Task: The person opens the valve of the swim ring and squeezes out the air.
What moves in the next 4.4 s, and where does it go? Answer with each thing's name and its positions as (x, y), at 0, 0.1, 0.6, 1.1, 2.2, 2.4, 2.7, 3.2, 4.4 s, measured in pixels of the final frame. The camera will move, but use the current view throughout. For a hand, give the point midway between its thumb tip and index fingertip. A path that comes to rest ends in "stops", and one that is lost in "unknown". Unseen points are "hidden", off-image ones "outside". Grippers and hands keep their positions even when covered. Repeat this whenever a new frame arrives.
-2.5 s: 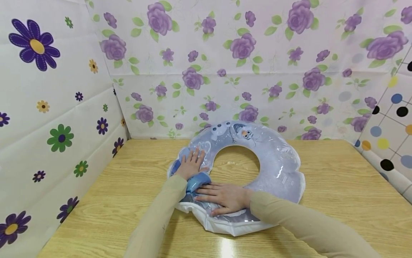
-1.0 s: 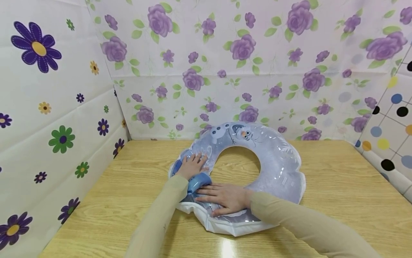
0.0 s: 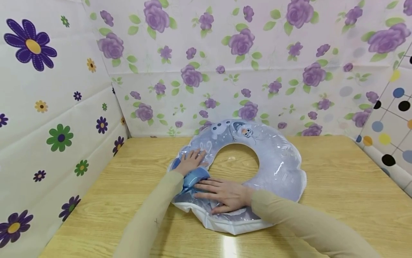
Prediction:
left hand: (204, 156) (204, 155) (194, 145) (194, 146) (201, 136) (206, 133) (209, 136) unknown
right hand: (201, 202) (201, 202) (202, 200) (200, 192) unknown

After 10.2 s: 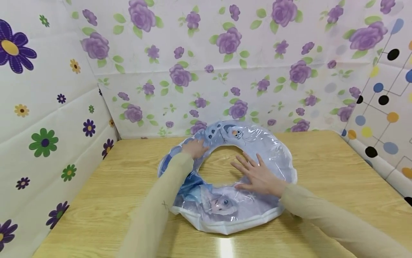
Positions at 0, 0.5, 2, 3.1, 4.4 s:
blue and lilac inflatable swim ring: (228, 177) (227, 176) (226, 170) (226, 169) (228, 174)
left hand: (203, 143) (210, 141) (215, 148) unknown

